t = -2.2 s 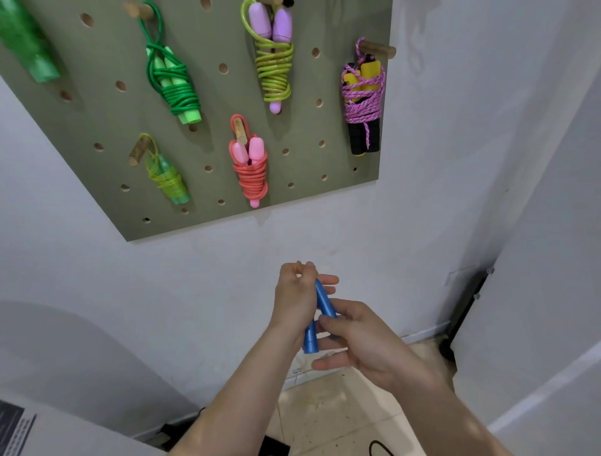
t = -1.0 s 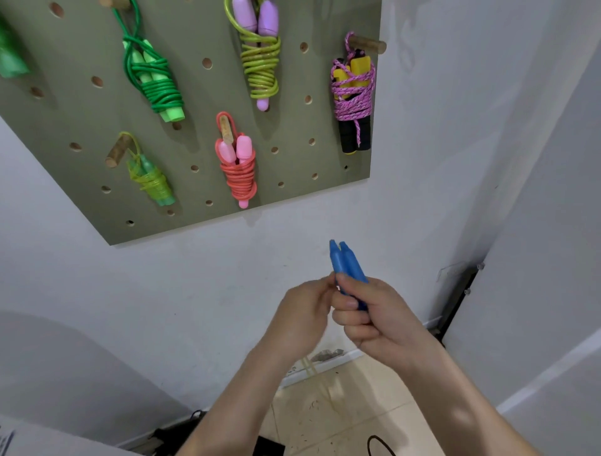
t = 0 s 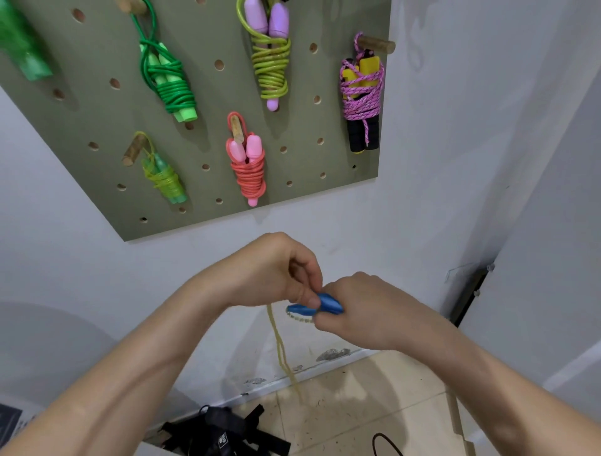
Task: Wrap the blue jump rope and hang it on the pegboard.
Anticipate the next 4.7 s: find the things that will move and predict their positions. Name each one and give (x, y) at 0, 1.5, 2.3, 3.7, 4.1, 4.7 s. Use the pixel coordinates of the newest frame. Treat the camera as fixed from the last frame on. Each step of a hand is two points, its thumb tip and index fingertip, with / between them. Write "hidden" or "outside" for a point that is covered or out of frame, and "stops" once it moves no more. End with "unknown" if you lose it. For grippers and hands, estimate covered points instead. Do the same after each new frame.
blue-handled jump rope: (327, 305) (343, 303) (366, 269) (342, 320) (345, 254) (336, 266)
left hand: (321, 305)/(320, 293) (335, 273)/(333, 284) (334, 319)/(323, 328) (355, 272)/(342, 274) (342, 259)/(351, 272) (294, 337)/(309, 316)
right hand: (314, 313)/(340, 315) (352, 320)/(382, 307) (369, 286)/(394, 282) (349, 339)/(374, 333) (358, 285)/(367, 283) (356, 282)/(364, 279)

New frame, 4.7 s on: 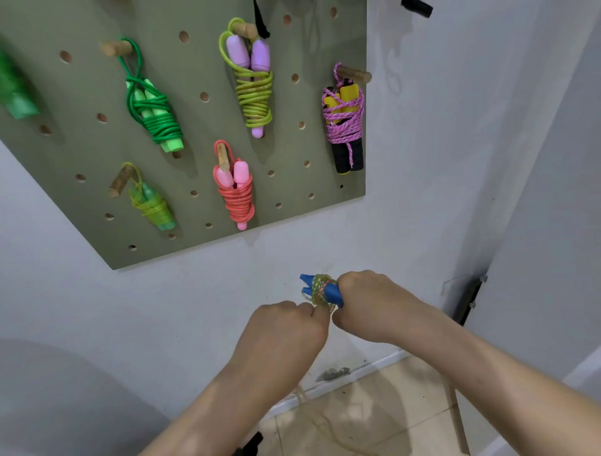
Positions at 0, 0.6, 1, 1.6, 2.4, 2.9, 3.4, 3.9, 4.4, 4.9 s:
blue-handled jump rope: (324, 291) (307, 303) (314, 271) (331, 274) (284, 234) (304, 233) (279, 264) (289, 233) (273, 286) (285, 247)
left hand: (284, 366)/(298, 344) (306, 267)/(310, 282) (309, 249)/(328, 271) (317, 297)/(334, 278) (293, 250)/(302, 249) (294, 255)/(285, 259) (275, 229)/(281, 228) (297, 289)/(295, 284) (259, 249)/(262, 255) (265, 263)/(279, 280)
right hand: (345, 306)/(352, 303) (305, 283)/(336, 304) (327, 230)/(339, 259) (328, 274)/(323, 266) (302, 222)/(298, 214) (294, 229)/(286, 214) (295, 230)/(274, 218) (302, 222)/(302, 212) (281, 253)/(262, 249) (307, 230)/(295, 227)

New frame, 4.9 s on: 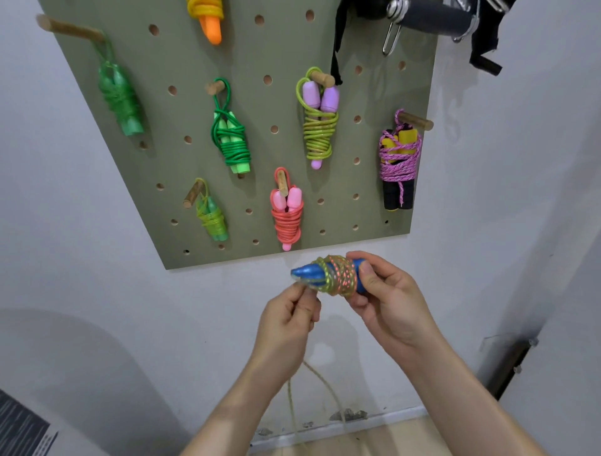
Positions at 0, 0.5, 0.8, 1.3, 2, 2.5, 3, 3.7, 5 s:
blue-handled jump rope: (333, 275) (339, 291) (338, 309) (335, 320) (333, 293) (322, 301) (323, 302) (319, 326) (332, 302)
left hand: (313, 288)/(324, 307) (331, 301)/(319, 298) (318, 306)/(327, 290) (332, 302)/(331, 315) (319, 337)/(327, 327) (309, 306)/(315, 316) (278, 330)/(277, 322) (313, 324)/(316, 316) (306, 299)/(308, 272)
right hand: (356, 263)/(345, 258) (364, 289)/(354, 276) (358, 291)/(346, 286) (300, 323)/(301, 301) (348, 277)/(338, 279) (306, 323)/(310, 277) (313, 314)/(318, 296) (299, 339)/(305, 329) (313, 292)/(306, 282)

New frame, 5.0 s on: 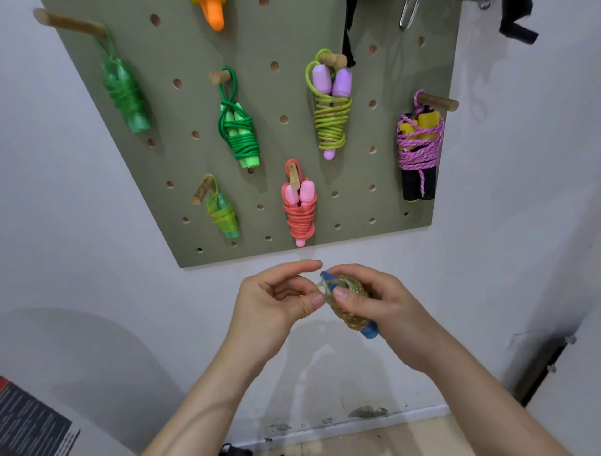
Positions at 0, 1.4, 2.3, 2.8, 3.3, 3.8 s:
blue-handled jump rope: (350, 303) (305, 242) outside outside outside outside
left hand: (321, 299)/(323, 270) (283, 159)/(277, 169) outside outside outside outside
right hand: (329, 292)/(321, 281) (280, 194)/(273, 204) outside outside outside outside

